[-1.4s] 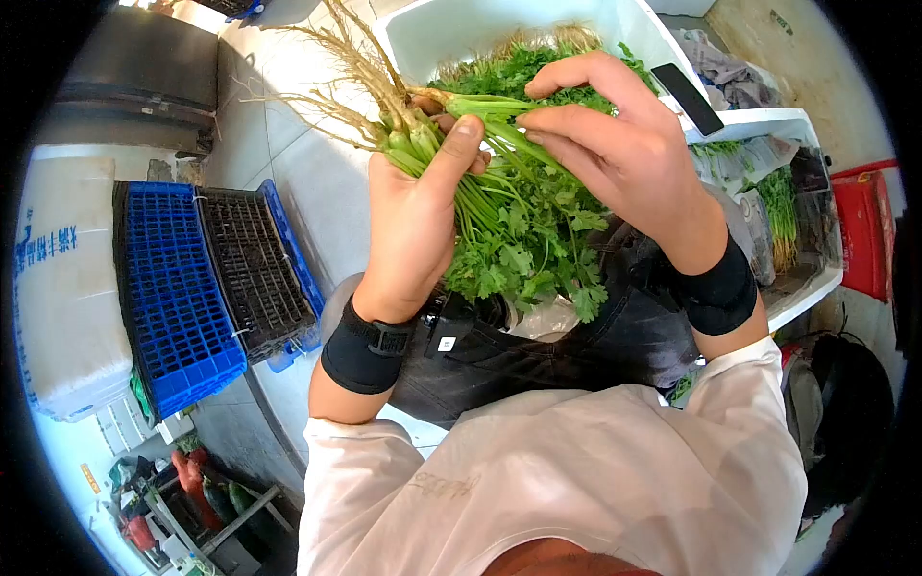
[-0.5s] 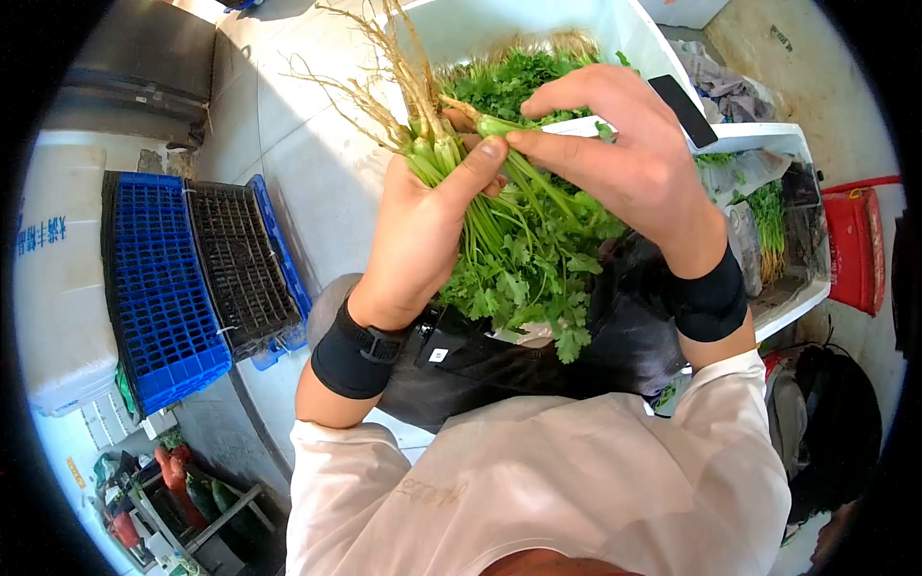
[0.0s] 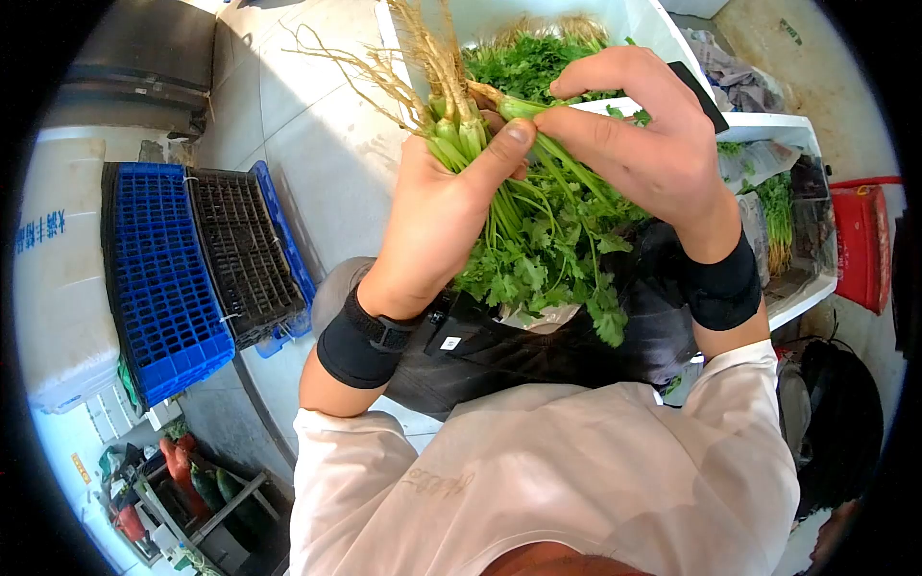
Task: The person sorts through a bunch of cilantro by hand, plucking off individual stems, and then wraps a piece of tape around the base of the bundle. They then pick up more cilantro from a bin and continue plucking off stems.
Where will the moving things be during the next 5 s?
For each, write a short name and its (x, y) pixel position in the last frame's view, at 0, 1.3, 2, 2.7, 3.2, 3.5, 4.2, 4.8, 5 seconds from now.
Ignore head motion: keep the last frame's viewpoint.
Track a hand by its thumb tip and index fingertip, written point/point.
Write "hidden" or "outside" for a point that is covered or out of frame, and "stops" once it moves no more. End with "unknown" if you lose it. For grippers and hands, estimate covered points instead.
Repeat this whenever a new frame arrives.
bunch of cilantro with roots: (504, 199) (471, 146) (475, 145) (491, 53) (485, 60) (505, 69) (496, 84) (458, 78) (473, 79)
left hand: (521, 123)/(518, 111) (434, 73)/(433, 69) (460, 75)/(444, 71) (473, 4)/outside (479, 10)/outside (502, 9)/outside (494, 27)/(480, 10) (428, 25)/(403, 9) (447, 29)/(420, 9)
right hand: (575, 126)/(565, 107) (573, 127)/(567, 102) (579, 118)/(566, 92) (560, 28)/(560, 9) (541, 27)/(540, 7) (565, 19)/outside (618, 6)/outside (555, 63)/(540, 38) (555, 64)/(540, 40)

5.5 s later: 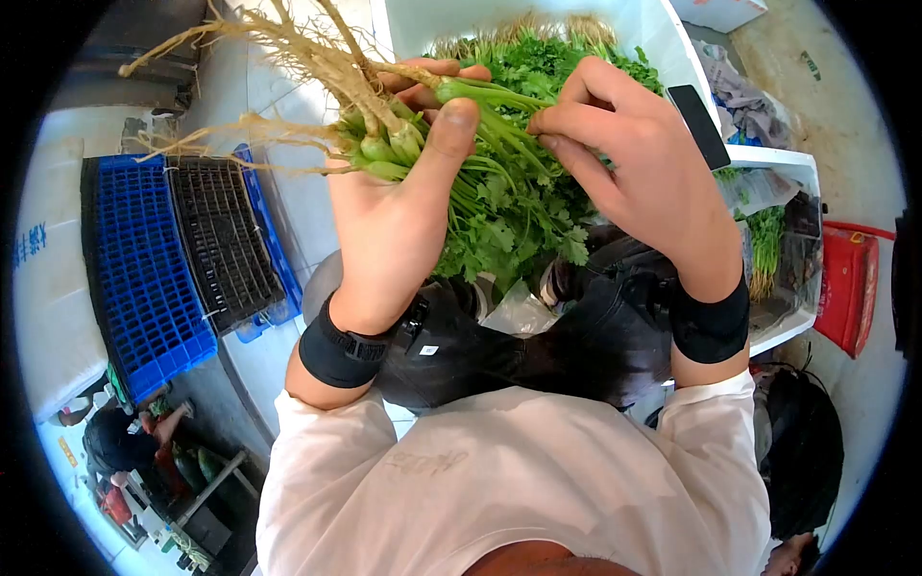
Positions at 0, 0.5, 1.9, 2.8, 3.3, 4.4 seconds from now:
bunch of cilantro with roots: (464, 170) (461, 164) (359, 129) (447, 138) (464, 155) (412, 135)
left hand: (462, 97)/(439, 66) (453, 89)/(431, 61) (280, 79)/(284, 56) (397, 65)/(383, 42) (432, 80)/(428, 47) (336, 67)/(348, 51)
right hand: (566, 136)/(549, 119) (579, 149)/(577, 136) (651, 87)/(655, 82) (565, 113)/(553, 72) (566, 124)/(560, 99) (583, 118)/(574, 88)

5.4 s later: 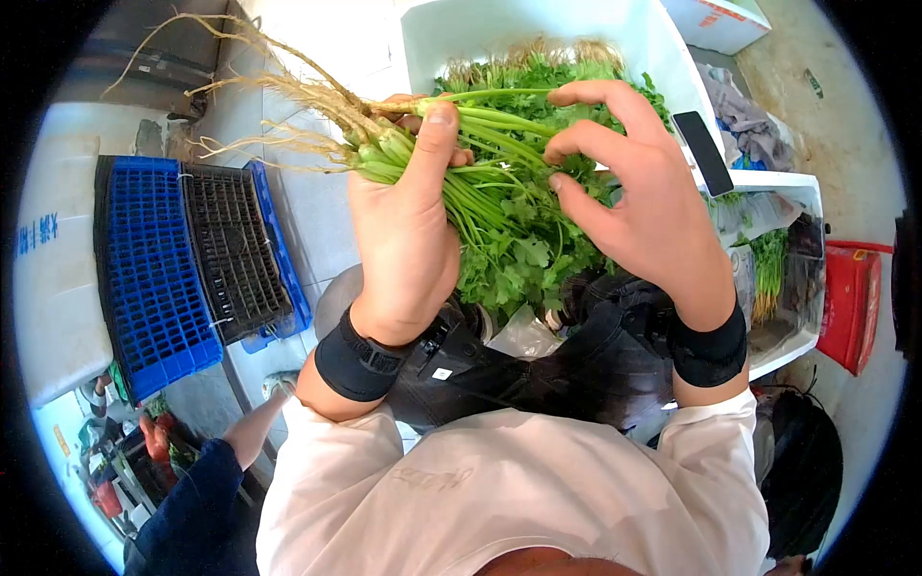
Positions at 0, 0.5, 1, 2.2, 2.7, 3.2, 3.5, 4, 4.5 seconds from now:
bunch of cilantro with roots: (468, 184) (498, 210) (507, 230) (464, 221) (460, 211) (506, 205) (513, 205) (505, 192) (509, 191)
left hand: (441, 107)/(434, 100) (525, 139)/(504, 116) (541, 156)/(534, 144) (490, 126)/(492, 110) (474, 115)/(474, 89) (530, 135)/(518, 94) (531, 130)/(521, 99) (473, 111)/(484, 76) (496, 128)/(489, 95)
right hand: (571, 173)/(570, 150) (546, 170)/(548, 107) (561, 172)/(544, 143) (620, 107)/(593, 89) (576, 145)/(560, 96) (528, 169)/(550, 121) (537, 161)/(552, 110) (551, 160)/(563, 113) (538, 179)/(581, 64)

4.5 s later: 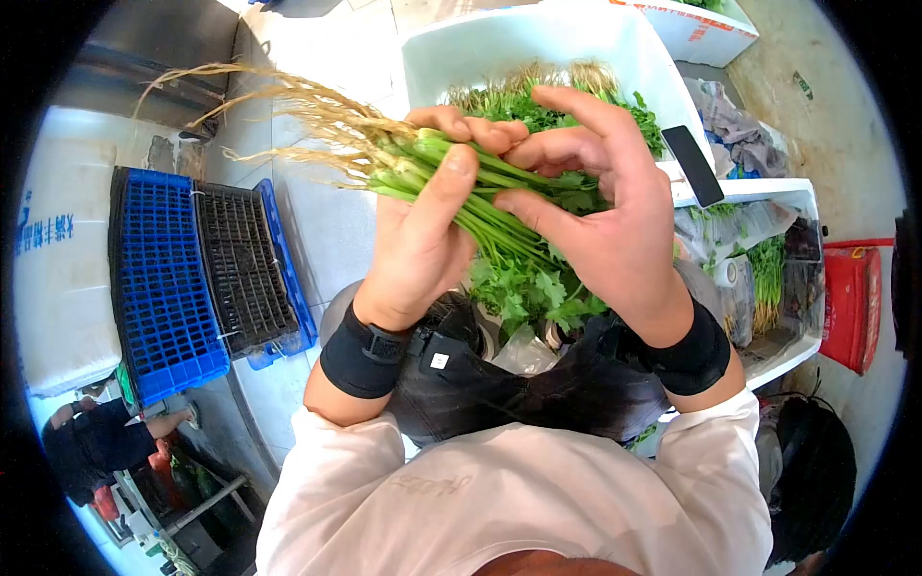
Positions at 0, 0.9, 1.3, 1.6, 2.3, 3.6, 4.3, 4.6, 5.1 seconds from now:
bunch of cilantro with roots: (483, 202) (429, 184) (411, 185) (424, 190) (456, 200) (490, 200) (413, 192) (501, 205) (495, 192)
left hand: (466, 147)/(462, 120) (348, 131)/(358, 130) (353, 136)/(349, 137) (374, 157)/(357, 152) (457, 191)/(407, 174) (501, 189)/(459, 188) (371, 123)/(362, 137) (502, 153)/(492, 148) (540, 175)/(537, 132)
right hand: (511, 191)/(541, 86) (551, 167)/(534, 116) (540, 183)/(527, 139) (529, 189)/(527, 157) (517, 214)/(529, 196) (567, 163)/(582, 158) (572, 169)/(574, 141) (492, 232)/(503, 121) (502, 217)/(480, 157)

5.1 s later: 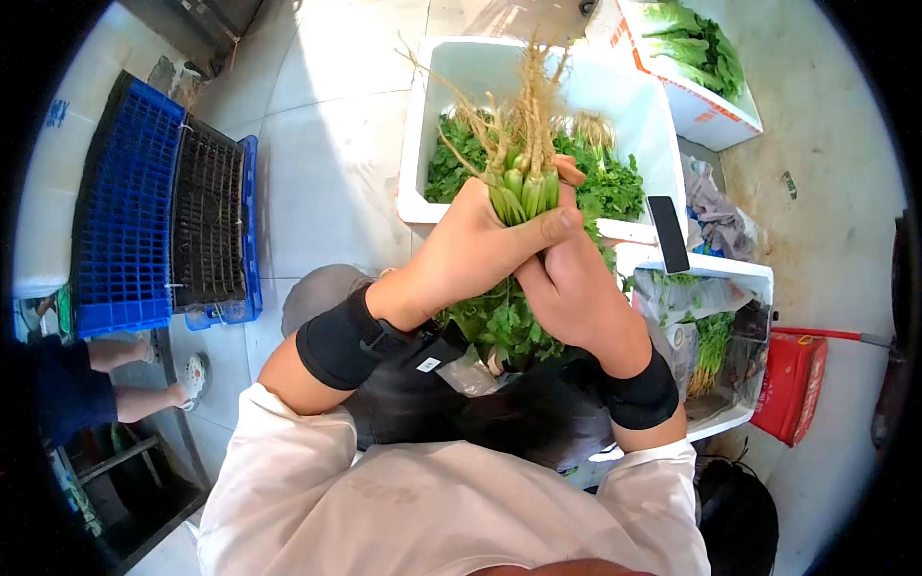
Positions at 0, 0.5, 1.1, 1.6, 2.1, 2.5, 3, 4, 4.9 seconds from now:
bunch of cilantro with roots: (519, 216) (510, 206) (540, 230) (544, 239) (555, 261) (569, 257) (552, 235) (605, 266) (501, 241)
roll of tape: (681, 337) (681, 337) (681, 337) (681, 337) (681, 337) (681, 337) (681, 337) (725, 300) (628, 255)
left hand: (568, 213)/(570, 174) (550, 188)/(552, 160) (581, 239)/(593, 192) (563, 259)/(592, 183) (597, 280)/(602, 238) (605, 239)/(612, 215) (554, 219)/(530, 207) (646, 273)/(648, 246) (582, 223)/(574, 201)
right hand: (517, 240)/(514, 180) (572, 195)/(586, 140) (577, 199)/(577, 168) (548, 208)/(559, 156) (585, 198)/(575, 151) (604, 225)/(615, 135) (768, 307)/(758, 296) (711, 314)/(713, 293) (582, 280)/(626, 256)

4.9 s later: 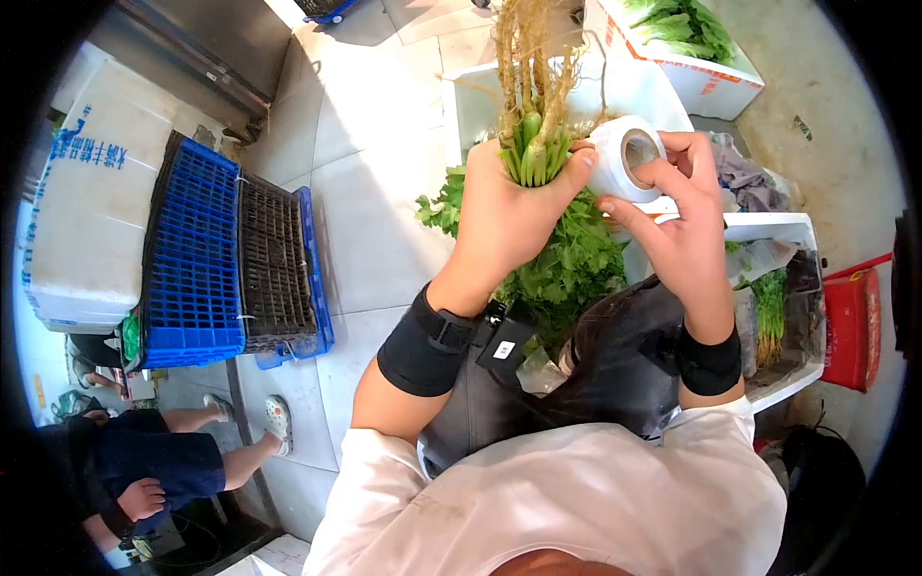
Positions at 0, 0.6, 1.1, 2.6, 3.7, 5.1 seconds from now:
bunch of cilantro with roots: (536, 180) (541, 173) (550, 181) (549, 187) (571, 189) (603, 181)
roll of tape: (627, 158) (618, 160) (629, 163) (603, 166) (627, 142) (646, 147)
left hand: (589, 150)/(581, 140) (574, 140)/(574, 144) (587, 147)/(584, 139) (558, 117)/(581, 127) (568, 178)/(570, 118) (589, 174)/(577, 126)
right hand: (608, 202)/(635, 174) (602, 178)/(617, 168) (608, 175)/(627, 163) (578, 179)/(565, 160) (600, 172)/(601, 121) (621, 169)/(603, 140)

